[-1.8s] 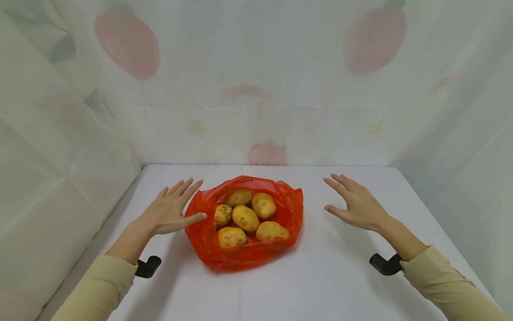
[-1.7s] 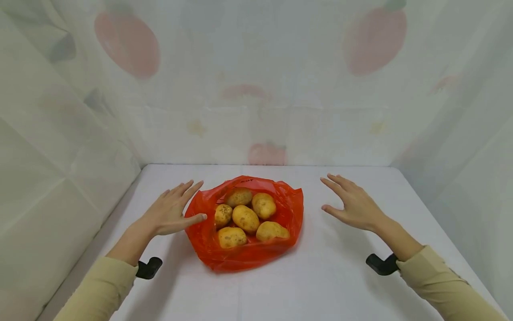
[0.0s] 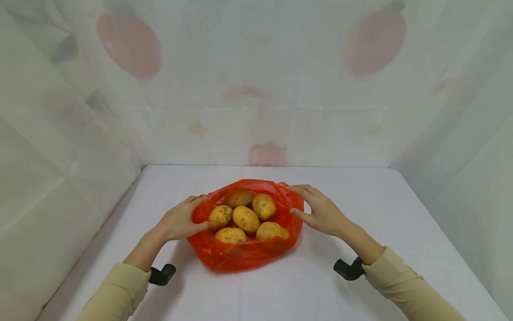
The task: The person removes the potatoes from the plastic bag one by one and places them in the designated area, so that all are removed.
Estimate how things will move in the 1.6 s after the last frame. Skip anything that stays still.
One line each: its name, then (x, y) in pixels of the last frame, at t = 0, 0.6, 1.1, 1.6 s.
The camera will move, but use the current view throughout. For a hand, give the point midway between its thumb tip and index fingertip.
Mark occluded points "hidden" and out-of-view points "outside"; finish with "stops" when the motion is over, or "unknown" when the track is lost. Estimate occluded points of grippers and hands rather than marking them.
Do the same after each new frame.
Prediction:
right hand: (284, 202) (272, 206) (264, 212) (262, 218)

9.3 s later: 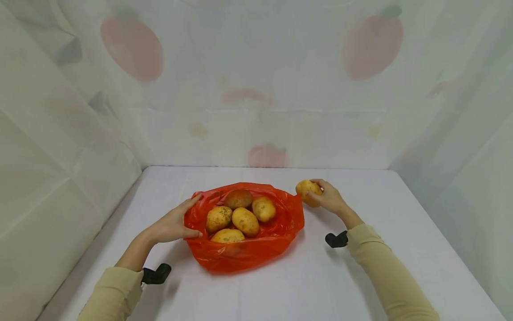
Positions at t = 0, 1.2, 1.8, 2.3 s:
large yellow potato: (309, 192) (299, 191) stops
right hand: (304, 188) (295, 189) stops

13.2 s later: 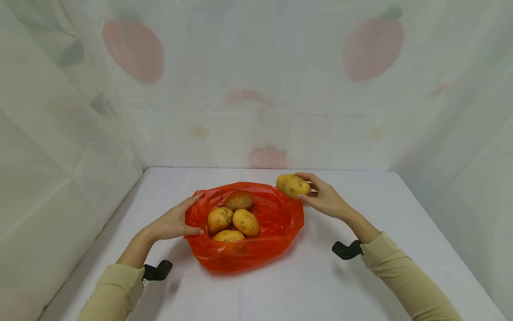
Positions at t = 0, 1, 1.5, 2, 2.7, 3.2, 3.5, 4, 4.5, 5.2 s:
yellow potato with dark spots: (293, 186) (315, 177) (322, 177) (323, 182) (324, 188) stops
right hand: (291, 187) (312, 178) (319, 177) (319, 181) (321, 187) (320, 189) (319, 189) (320, 188) (320, 184) (313, 180)

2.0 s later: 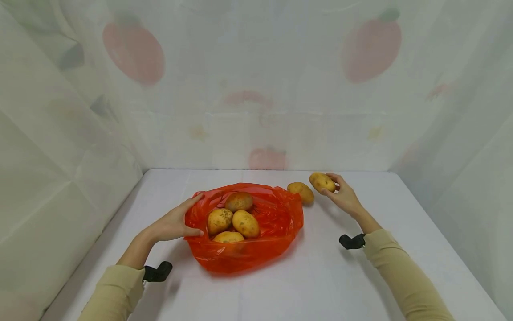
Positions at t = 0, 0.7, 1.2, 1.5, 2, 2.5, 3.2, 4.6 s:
right hand: (319, 182) (321, 188) (319, 189) (318, 189) (319, 189) (320, 184) (312, 181) (275, 200)

